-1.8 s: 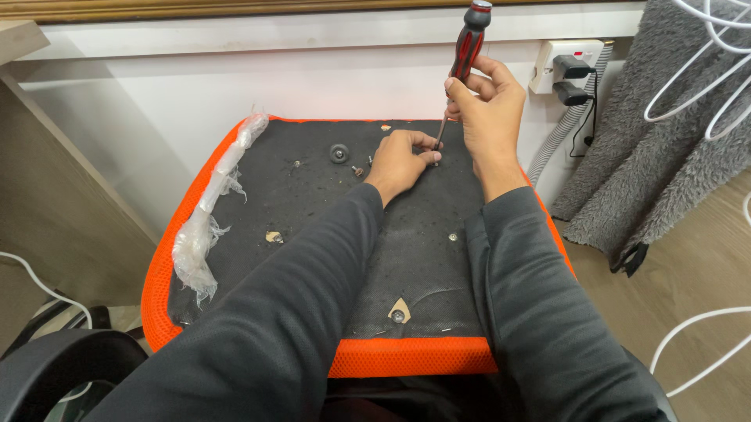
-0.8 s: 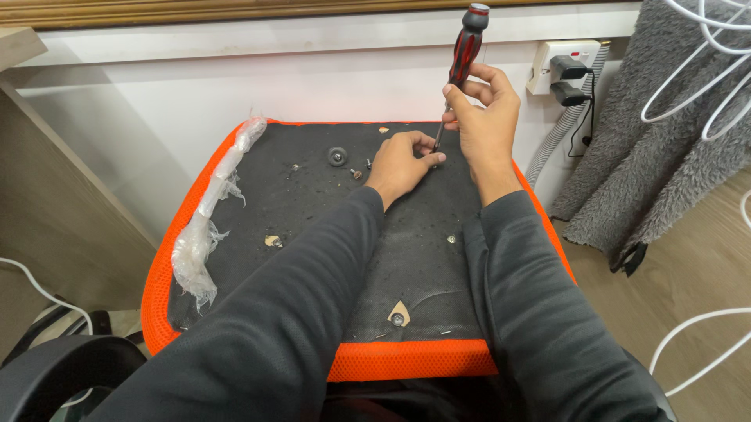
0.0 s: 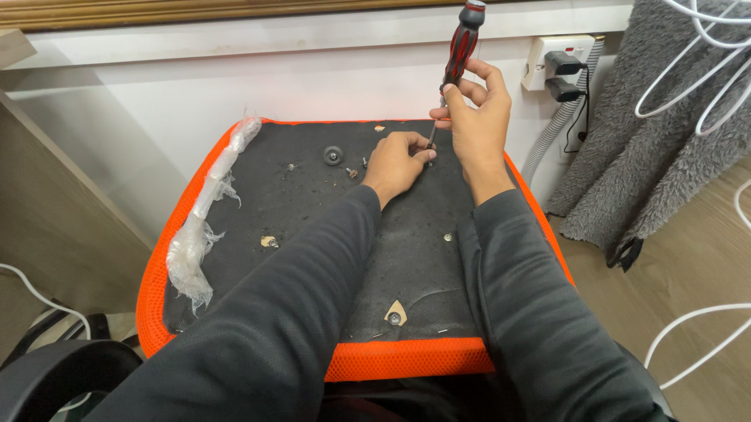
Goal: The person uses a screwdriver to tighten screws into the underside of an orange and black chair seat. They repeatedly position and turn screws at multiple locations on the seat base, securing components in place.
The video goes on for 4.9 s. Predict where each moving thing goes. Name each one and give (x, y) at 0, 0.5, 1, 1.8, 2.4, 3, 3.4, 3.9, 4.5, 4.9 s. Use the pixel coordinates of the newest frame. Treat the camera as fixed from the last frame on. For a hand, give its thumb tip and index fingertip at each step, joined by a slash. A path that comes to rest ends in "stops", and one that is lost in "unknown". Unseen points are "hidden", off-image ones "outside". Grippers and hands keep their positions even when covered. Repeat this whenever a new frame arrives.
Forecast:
red and black screwdriver: (456, 64) (459, 66) (458, 67) (439, 73) (450, 74) (437, 73) (440, 74) (447, 72) (442, 71) (440, 72)
right hand: (448, 86)/(464, 62) (447, 85)/(466, 67) (442, 84)/(464, 65) (432, 96)/(445, 77) (431, 88)/(448, 76) (431, 87)/(440, 76) (426, 91)/(443, 82) (433, 105)/(450, 91) (428, 112)/(437, 99) (428, 117)/(435, 108)

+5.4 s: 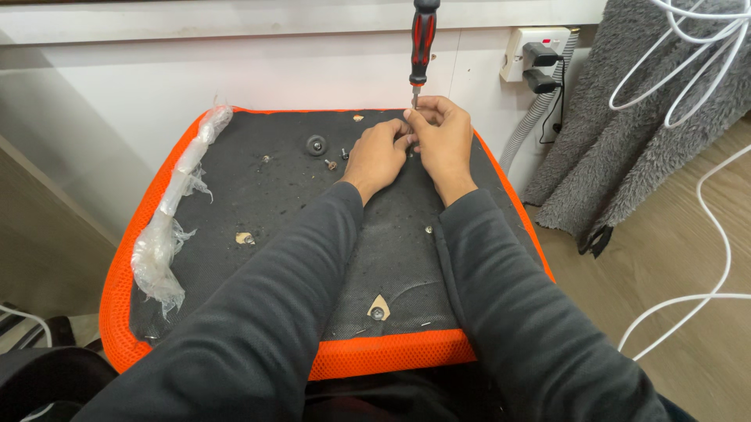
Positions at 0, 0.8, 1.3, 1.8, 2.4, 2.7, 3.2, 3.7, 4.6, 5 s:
red and black screwdriver: (419, 64) (412, 65) (434, 65) (424, 68) (419, 67) (421, 68) (437, 66) (408, 67) (416, 66) (416, 65)

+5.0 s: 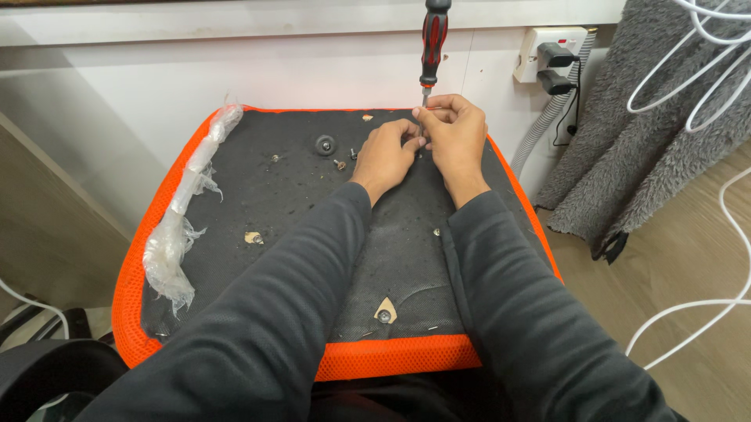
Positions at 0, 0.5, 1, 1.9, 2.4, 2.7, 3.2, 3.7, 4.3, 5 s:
red and black screwdriver: (431, 63) (436, 65) (447, 63) (440, 63) (433, 64) stops
right hand: (417, 107)/(424, 105) (417, 107)/(428, 108) (422, 98)/(428, 94) (418, 103)/(429, 89) (418, 104)/(427, 91) (420, 103)/(429, 91) (420, 105)/(435, 82) (423, 104)/(441, 74) (425, 98)/(442, 68) (420, 89)/(446, 55)

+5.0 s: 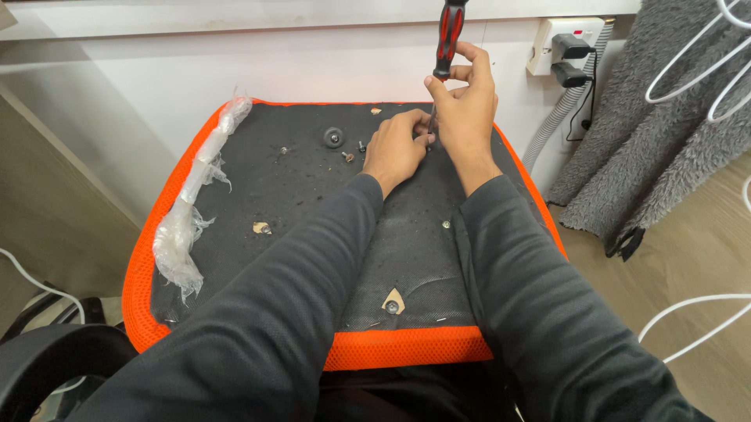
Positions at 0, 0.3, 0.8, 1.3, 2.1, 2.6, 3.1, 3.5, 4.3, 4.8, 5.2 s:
red and black screwdriver: (445, 57) (448, 59) (489, 66) (453, 119) (445, 122) (445, 123) (445, 123) (447, 122) (446, 123) (469, 115) (456, 122)
small dark screw: (429, 140) (429, 140) (473, 153) (451, 160) hidden hidden hidden hidden (428, 142) stops
right hand: (431, 81)/(459, 46) (434, 72)/(449, 41) (472, 77)/(504, 48) (447, 114)/(466, 99) (439, 123)/(457, 103) (440, 123)/(459, 103) (440, 124)/(456, 106) (442, 122)/(459, 104) (442, 123)/(458, 106) (464, 110)/(484, 99) (452, 114)/(467, 102)

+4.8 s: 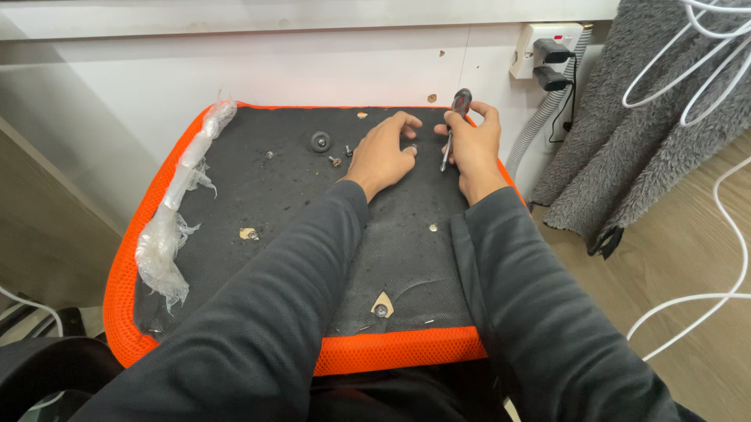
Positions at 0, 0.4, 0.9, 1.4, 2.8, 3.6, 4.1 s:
red and black screwdriver: (455, 120) (442, 126) (444, 112) (478, 78) (447, 73) (435, 68) (421, 69)
right hand: (450, 114)/(469, 103) (438, 118)/(453, 106) (434, 116)/(457, 103) (466, 80)/(476, 80) (436, 84)/(454, 69) (418, 105)/(427, 91) (410, 111)/(415, 102)

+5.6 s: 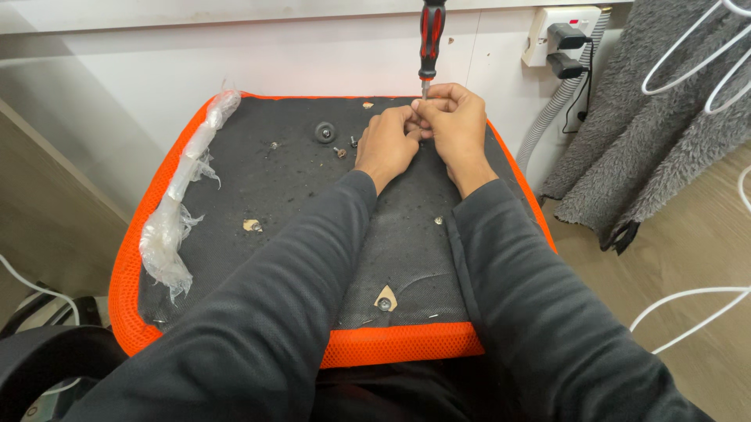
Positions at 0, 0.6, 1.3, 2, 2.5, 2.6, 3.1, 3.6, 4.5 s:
red and black screwdriver: (428, 59) (438, 54) (438, 54) (437, 56) (450, 58) (447, 57) (436, 57) stops
right hand: (417, 101)/(423, 95) (418, 100)/(422, 93) (421, 104)/(425, 92) (418, 105)/(425, 99) (421, 105)/(428, 101) (422, 104)/(427, 98) (418, 102)/(423, 97) (423, 100)/(432, 84) (422, 102)/(433, 80)

